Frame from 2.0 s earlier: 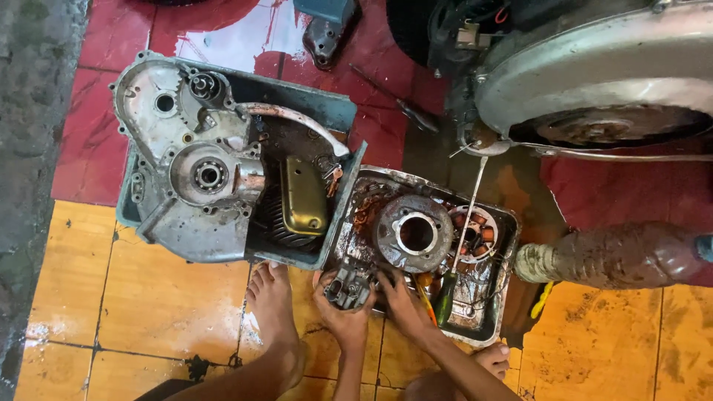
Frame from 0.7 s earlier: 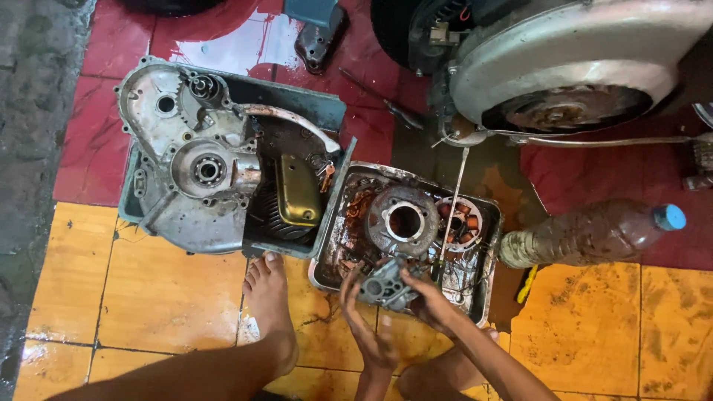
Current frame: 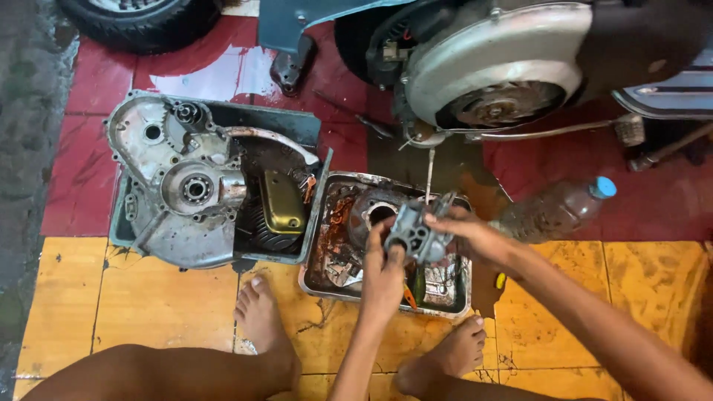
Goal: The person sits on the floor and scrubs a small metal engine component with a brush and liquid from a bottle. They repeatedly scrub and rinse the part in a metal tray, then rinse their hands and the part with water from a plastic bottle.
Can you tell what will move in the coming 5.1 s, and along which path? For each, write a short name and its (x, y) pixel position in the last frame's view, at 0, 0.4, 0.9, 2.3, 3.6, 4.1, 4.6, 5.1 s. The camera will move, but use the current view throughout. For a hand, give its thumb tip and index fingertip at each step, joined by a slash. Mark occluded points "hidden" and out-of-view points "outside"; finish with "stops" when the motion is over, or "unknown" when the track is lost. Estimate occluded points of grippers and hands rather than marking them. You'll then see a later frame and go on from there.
small gray metal carburetor: (420, 231) (434, 193) (461, 214) (442, 227) (433, 220) (401, 220) (378, 293) (369, 282)
left hand: (401, 251)/(401, 223) (404, 211)/(401, 175) (491, 226)/(413, 181) (512, 277)/(405, 181) (385, 198)/(406, 195) (381, 200)/(389, 203) (365, 270)/(379, 267) (354, 261)/(369, 259)
right hand: (420, 221)/(419, 218) (418, 213)/(424, 177) (482, 196)/(470, 166) (471, 220)/(427, 212) (426, 243)/(451, 212) (442, 183)/(437, 183) (407, 267)/(407, 257) (410, 252)/(403, 263)

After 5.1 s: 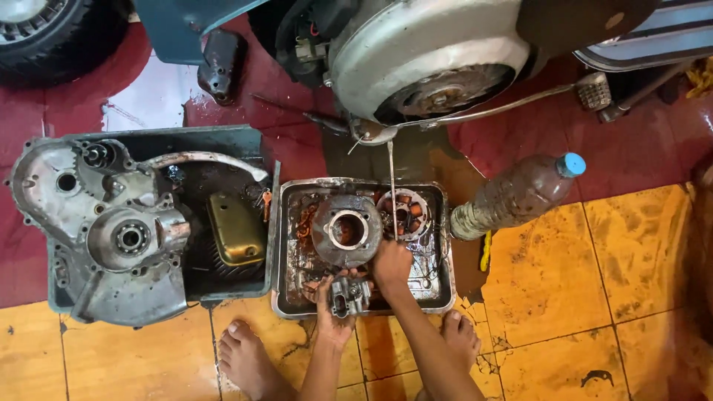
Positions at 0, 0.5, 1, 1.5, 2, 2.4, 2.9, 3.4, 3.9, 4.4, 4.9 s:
small gray metal carburetor: (349, 296) (348, 303) (343, 306) (363, 313) (360, 330) (346, 351) (350, 329) (342, 332) (349, 312) (345, 309) (341, 319)
teal-handled brush: hidden hidden hidden (424, 272) hidden outside outside outside (400, 328) (394, 376) (381, 346)
left hand: (330, 278)/(346, 271) (329, 288)/(343, 279) (323, 291)/(335, 281) (338, 298)/(362, 287) (290, 321)/(359, 270) (287, 328)/(328, 295) (297, 312)/(331, 276) (292, 308)/(318, 281) (312, 290)/(335, 281) (313, 285)/(343, 289) (311, 294)/(353, 278)
right hand: (391, 250)/(385, 262) (382, 257)/(380, 259) (381, 257)/(381, 252) (417, 263)/(415, 254) unknown

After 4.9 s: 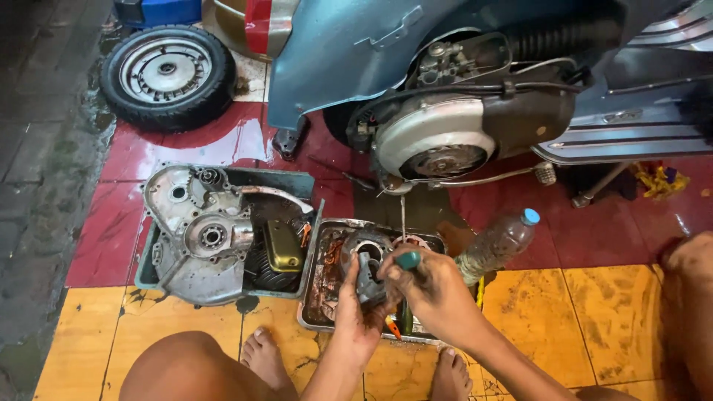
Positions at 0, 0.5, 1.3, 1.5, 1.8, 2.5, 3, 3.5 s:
teal-handled brush: (402, 264) (394, 272) (406, 253) (410, 251) (414, 257) (419, 257) (415, 266) (430, 244)
right hand: (390, 272)/(381, 281) (400, 288)/(382, 294) (396, 278)/(377, 281) (405, 277)/(383, 276) (400, 270)/(383, 276) (410, 262)/(396, 268) (406, 278)/(391, 273) (416, 254)/(403, 259)

